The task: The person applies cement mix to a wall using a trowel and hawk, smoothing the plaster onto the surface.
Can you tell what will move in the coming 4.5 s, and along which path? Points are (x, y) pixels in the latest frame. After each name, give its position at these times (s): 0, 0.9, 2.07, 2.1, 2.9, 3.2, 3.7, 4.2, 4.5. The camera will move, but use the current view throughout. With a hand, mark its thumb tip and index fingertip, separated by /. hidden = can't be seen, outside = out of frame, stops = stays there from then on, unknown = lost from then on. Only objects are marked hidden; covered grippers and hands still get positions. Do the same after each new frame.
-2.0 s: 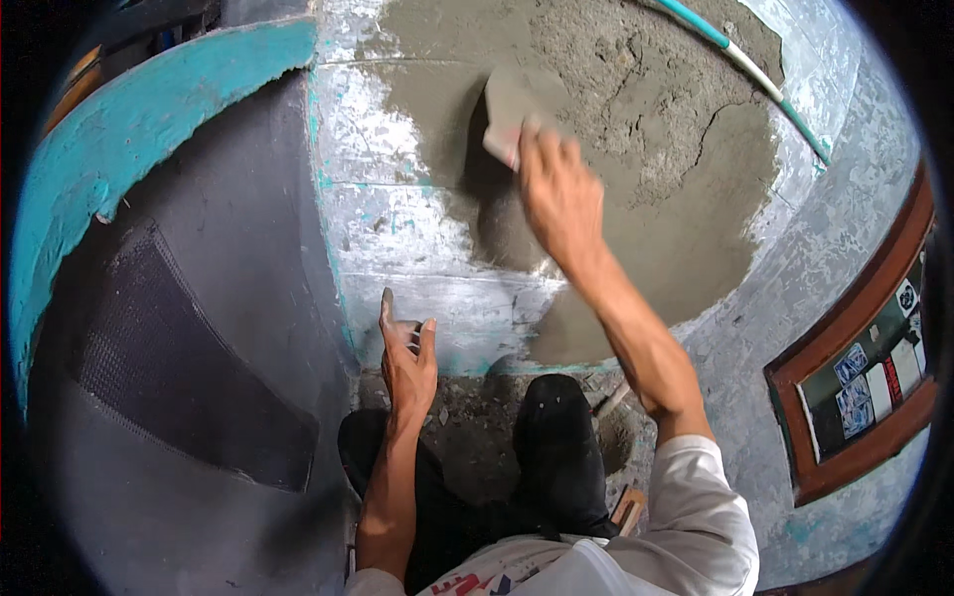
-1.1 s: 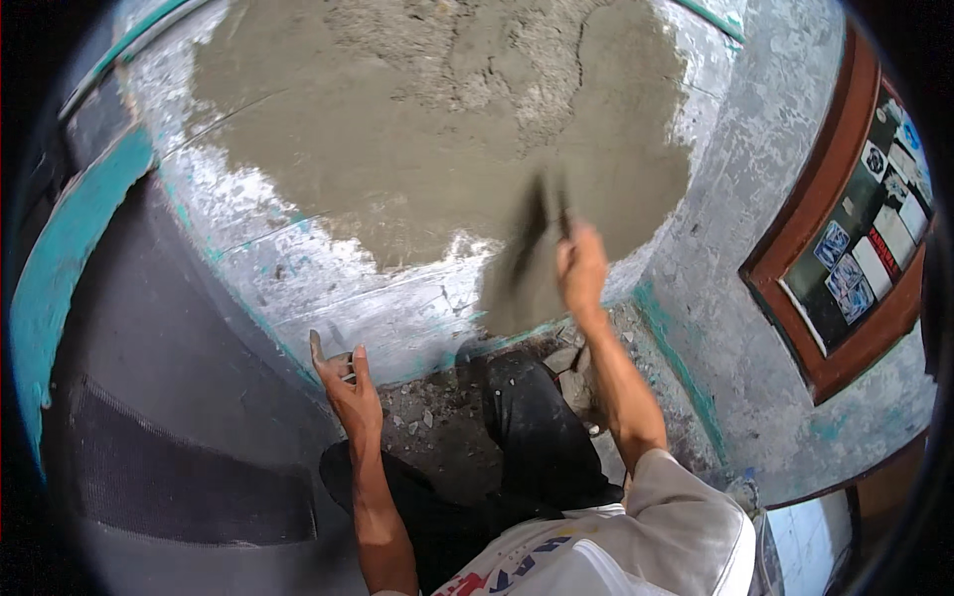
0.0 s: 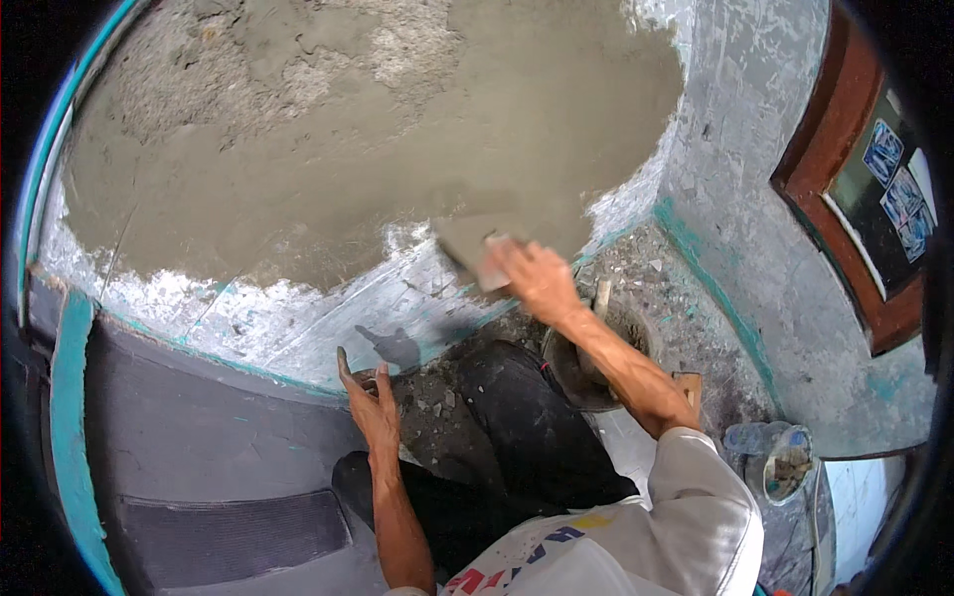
red plastic hawk coated in cement: (477, 246) (346, 391) (350, 364) (352, 366) (431, 304) (474, 314) (436, 302) (408, 328) (414, 326)
metal putty knife: (352, 371) (385, 448) (601, 347) (602, 345) (548, 329) (534, 315) (519, 152) (484, 59) (488, 58)
left hand: (381, 366)/(341, 350) (393, 452)/(385, 430) (308, 395)/(320, 370) (310, 396)/(322, 371) (371, 328)/(389, 306) (445, 341)/(446, 321) (411, 332)/(409, 313) (378, 351)/(382, 338) (381, 346)/(390, 337)
right hand: (516, 260)/(497, 230) (360, 409)/(356, 398) (598, 363)/(603, 356) (598, 365)/(605, 358) (592, 379)/(577, 348) (577, 372)/(568, 342) (543, 217)/(559, 183) (522, 87)/(525, 65) (532, 92)/(537, 80)

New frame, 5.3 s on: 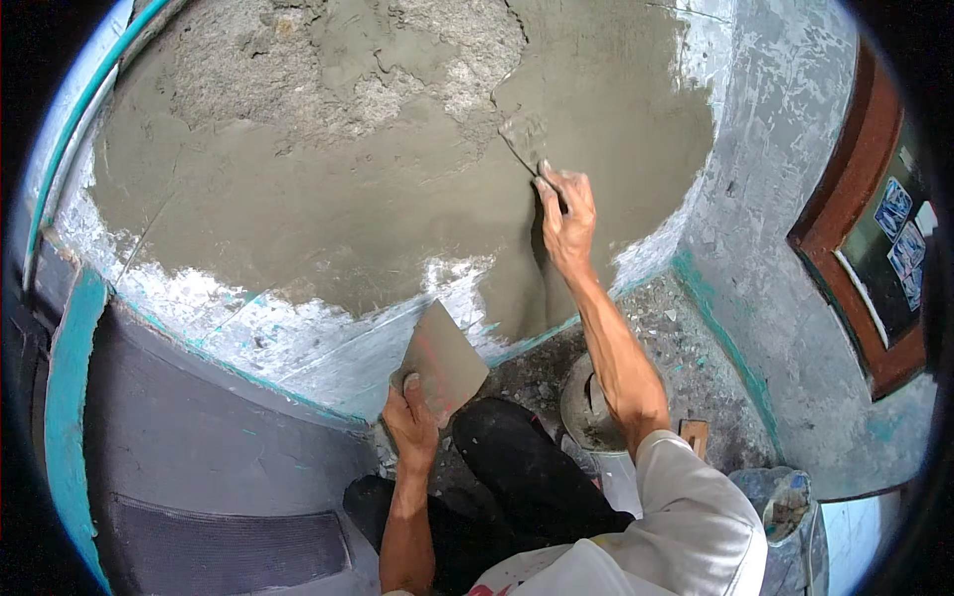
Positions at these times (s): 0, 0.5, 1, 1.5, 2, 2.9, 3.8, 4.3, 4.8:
red plastic hawk coated in cement: (443, 362) (443, 359) (441, 360) (443, 361) (437, 361) (436, 359) (398, 360) (401, 361) (461, 376)
metal putty knife: (525, 146) (523, 108) (569, 115) (584, 107) (564, 134) (548, 145) (562, 341) (552, 221) (529, 357)
left hand: (410, 377)/(415, 369) (412, 375)/(415, 364) (409, 375)/(413, 363) (409, 373)/(413, 362) (408, 375)/(412, 361) (406, 372)/(409, 358) (354, 376)/(368, 360) (361, 378)/(369, 359) (401, 362)/(422, 352)
right hand: (544, 186)/(547, 169) (551, 160)/(554, 140) (583, 174)/(586, 155) (597, 163)/(598, 149) (574, 186)/(576, 169) (565, 204)/(567, 188) (572, 366)/(575, 357) (557, 264)/(564, 241) (570, 359)/(561, 347)

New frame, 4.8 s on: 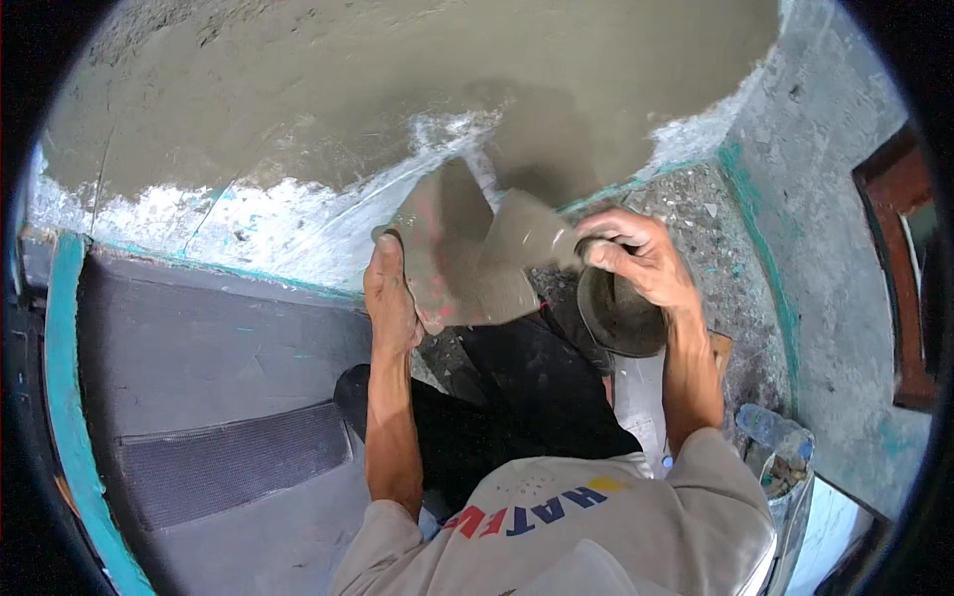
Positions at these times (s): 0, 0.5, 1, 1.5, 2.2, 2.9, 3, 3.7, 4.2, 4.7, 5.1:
red plastic hawk coated in cement: (455, 253) (477, 306) (473, 322) (375, 243) (424, 235) (411, 245) stops
metal putty knife: (534, 235) (565, 301) (495, 228) (548, 260) (507, 160) (520, 3) outside (542, 28) (482, 14) outside (493, 82)
left hand: (381, 239)/(412, 225) (393, 278)/(430, 254) (386, 273)/(434, 242) (305, 296)/(331, 258) (402, 278)/(394, 255) (383, 274)/(384, 260) stops
right hand: (585, 243)/(576, 227) (607, 290)/(598, 290) (571, 268)/(557, 246) (605, 321)/(592, 301) (544, 219)/(568, 183) (554, 62)/(561, 21) (541, 51)/(543, 13) (557, 77)/(560, 51) (492, 75)/(493, 40) (516, 65)/(519, 29) (509, 128)/(510, 95)

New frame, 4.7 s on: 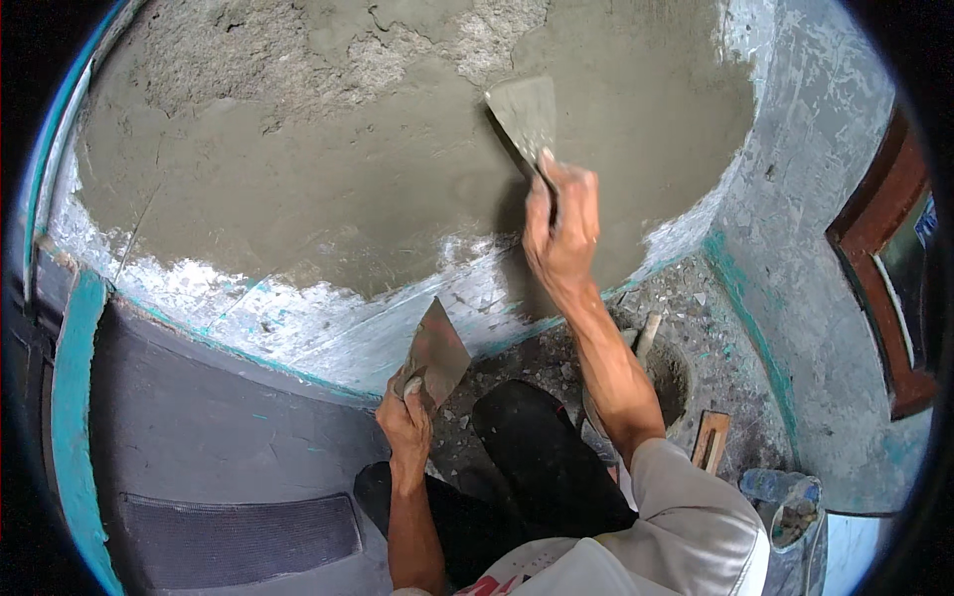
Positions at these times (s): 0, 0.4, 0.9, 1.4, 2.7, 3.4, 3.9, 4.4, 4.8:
red plastic hawk coated in cement: (435, 355) (432, 354) (425, 355) (394, 354) (354, 359) (363, 359) (359, 361) (349, 364) (333, 378)
metal putty knife: (526, 122) (516, 207) (513, 235) (478, 222) (389, 245) (548, 241) (542, 249) (538, 291) (638, 381)
left hand: (409, 381)/(408, 367) (407, 379)/(407, 365) (401, 381)/(399, 365) (369, 379)/(375, 367) (321, 387)/(329, 368) (327, 387)/(337, 366) (323, 390)/(332, 369) (312, 392)/(324, 373) (296, 404)/(310, 386)
right hand: (538, 193)/(543, 161) (528, 250)/(531, 221) (526, 276)/(527, 247) (505, 275)/(499, 247) (452, 281)/(423, 257) (561, 287)/(561, 270) (557, 291)/(557, 276) (564, 317)/(563, 299) (653, 408)/(650, 392)

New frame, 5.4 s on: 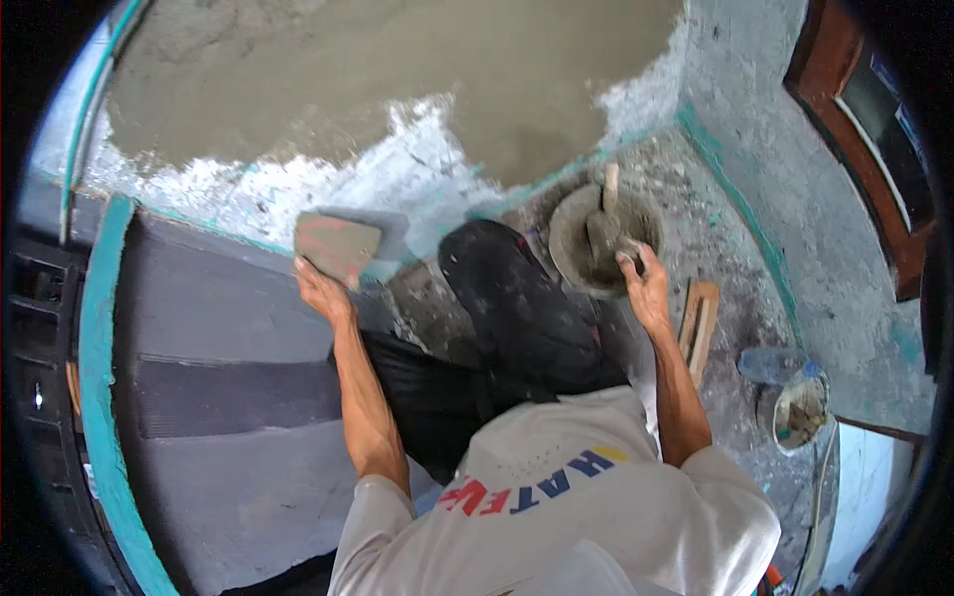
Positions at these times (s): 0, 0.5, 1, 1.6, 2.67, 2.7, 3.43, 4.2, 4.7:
red plastic hawk coated in cement: (335, 246) (363, 233) (355, 232) (351, 240) (339, 250) (341, 249) (352, 245) (360, 241) (370, 237)
metal putty knife: (619, 246) (396, 167) (439, 241) (440, 245) hidden hidden hidden hidden hidden
left hand: (299, 260)/(317, 253) (315, 252)/(335, 242) (314, 257)/(335, 239) (311, 263)/(331, 249) (308, 264)/(321, 260) (309, 262)/(321, 257) (315, 256)/(327, 247) (321, 248)/(335, 242) (325, 247)/(343, 238)
right hand: (622, 254)/(623, 240) (403, 181)/(394, 163) (440, 243)/(443, 233) (444, 253)/(446, 243) (632, 249)/(636, 241) (632, 254)/(633, 246) (609, 204)/(606, 194) (643, 279)/(647, 271) (666, 263)/(675, 259)

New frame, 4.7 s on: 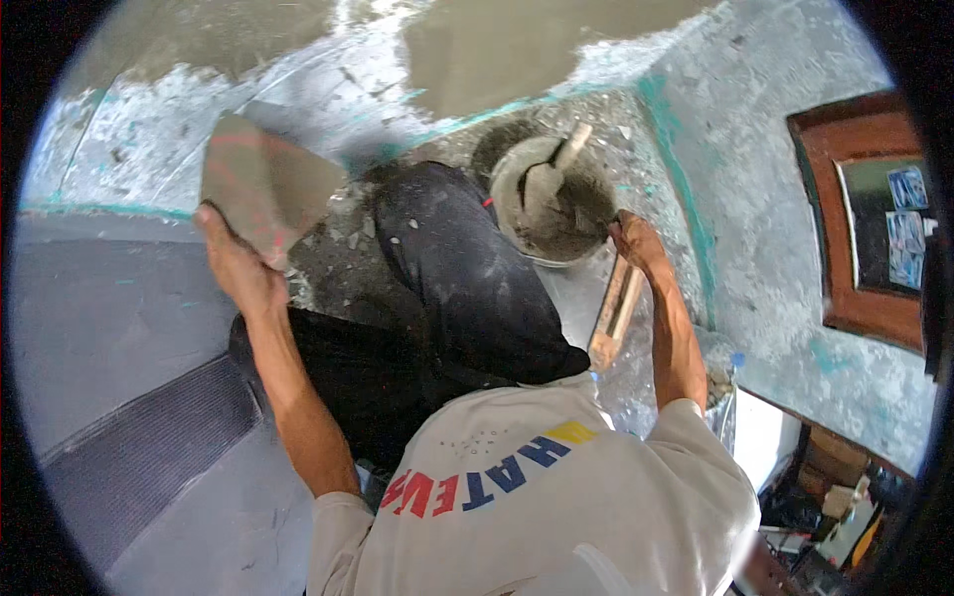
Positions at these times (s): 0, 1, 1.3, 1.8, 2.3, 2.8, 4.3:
red plastic hawk coated in cement: (268, 186) (267, 184) (299, 173) (561, 224) (576, 218) (603, 217) (554, 211)
rounded trowel with dark handle: (584, 223) (575, 188) (612, 185) (587, 194) (619, 214) (624, 205) (601, 258)
left hand: (206, 209)/(228, 187) (202, 209)/(221, 190) (229, 183)/(254, 163) (523, 169)/(529, 153) (542, 168)/(550, 153) (583, 163)/(580, 151) (522, 163)/(531, 156)
right hand: (610, 233)/(618, 229) (606, 202)/(608, 190) (630, 250)/(631, 231) (594, 222)/(615, 192) (601, 235)/(619, 220) (608, 222)/(632, 201) (660, 278)/(665, 267)

